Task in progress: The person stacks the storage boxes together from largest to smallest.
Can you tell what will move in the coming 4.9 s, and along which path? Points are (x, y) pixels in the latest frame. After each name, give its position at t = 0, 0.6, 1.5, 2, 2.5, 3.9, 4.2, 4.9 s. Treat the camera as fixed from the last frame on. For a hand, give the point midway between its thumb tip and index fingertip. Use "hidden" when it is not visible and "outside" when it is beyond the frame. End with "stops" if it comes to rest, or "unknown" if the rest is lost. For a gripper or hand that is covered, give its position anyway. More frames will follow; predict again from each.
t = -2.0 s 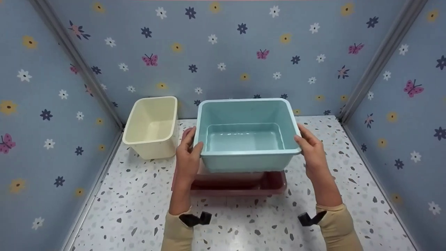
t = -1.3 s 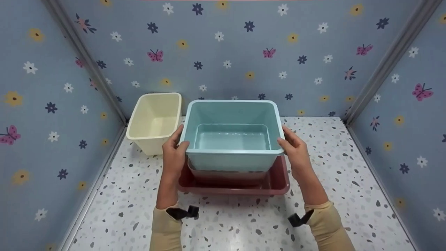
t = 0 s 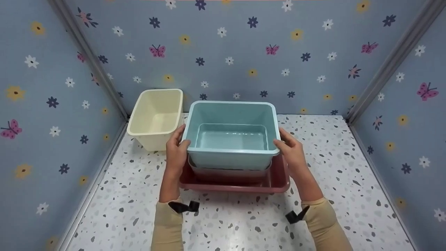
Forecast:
light blue plastic box: (231, 135) (232, 137) (232, 139) (233, 141) (231, 143) stops
left hand: (182, 129) (185, 133) (185, 136) (185, 139) (185, 140) (186, 144) stops
right hand: (271, 130) (269, 132) (268, 137) (267, 139) (265, 141) (263, 147) stops

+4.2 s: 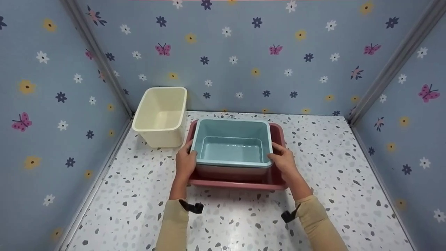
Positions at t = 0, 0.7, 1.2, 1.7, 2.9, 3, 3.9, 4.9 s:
cream plastic box: (161, 116) (161, 116) (161, 116) (161, 116) (160, 114) (161, 115) (163, 119) (161, 131)
left hand: (189, 142) (189, 142) (188, 142) (189, 141) (168, 121) (171, 122) (173, 135) (171, 149)

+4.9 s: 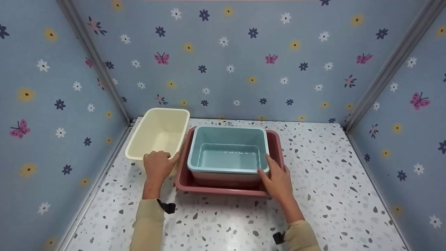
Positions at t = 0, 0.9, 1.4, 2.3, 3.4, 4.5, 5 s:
cream plastic box: (159, 138) (158, 147) (155, 153) (152, 162) (151, 163) (151, 166) (150, 168)
left hand: (169, 156) (169, 167) (167, 175) (164, 186) (162, 183) (127, 188) (126, 192)

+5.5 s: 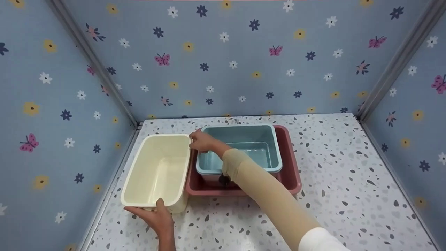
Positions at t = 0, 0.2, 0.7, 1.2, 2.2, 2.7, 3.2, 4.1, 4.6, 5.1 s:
cream plastic box: (158, 173) (158, 173) (156, 171) (148, 160) (154, 145) (167, 143) (184, 135) (219, 127) (231, 128) (235, 126)
left hand: (136, 198) (136, 197) (134, 194) (120, 188) (114, 170) (121, 161) (134, 144) (164, 118) (180, 115) (186, 114)
right hand: (187, 141) (186, 141) (183, 138) (179, 126) (193, 110) (206, 112) (224, 111) (260, 116) (271, 117) (275, 119)

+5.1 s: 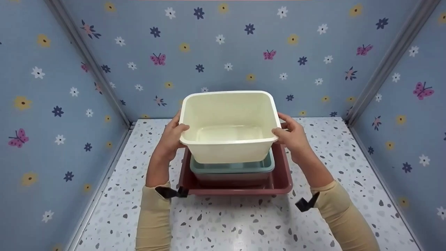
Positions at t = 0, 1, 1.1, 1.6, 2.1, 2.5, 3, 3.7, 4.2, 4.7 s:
cream plastic box: (229, 125) (232, 130) (231, 131) (231, 134) (231, 135) (231, 136) (231, 138) (231, 141) (231, 143) (231, 144)
left hand: (181, 112) (185, 118) (187, 120) (186, 126) (186, 128) (186, 130) (187, 133) (189, 136) (190, 138) (190, 140)
right hand: (269, 119) (268, 124) (268, 125) (268, 129) (267, 132) (267, 134) (266, 136) (264, 139) (264, 142) (264, 144)

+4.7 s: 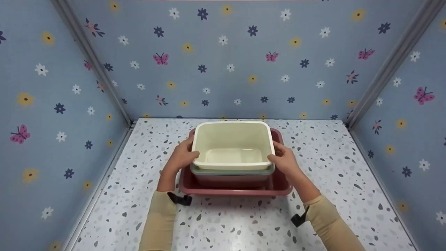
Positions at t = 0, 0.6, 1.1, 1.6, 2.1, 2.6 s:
left hand: (191, 140) (192, 142) (192, 143) (193, 141) (188, 152) (187, 163)
right hand: (265, 145) (264, 146) (263, 149) (264, 149) (265, 155) (267, 164)

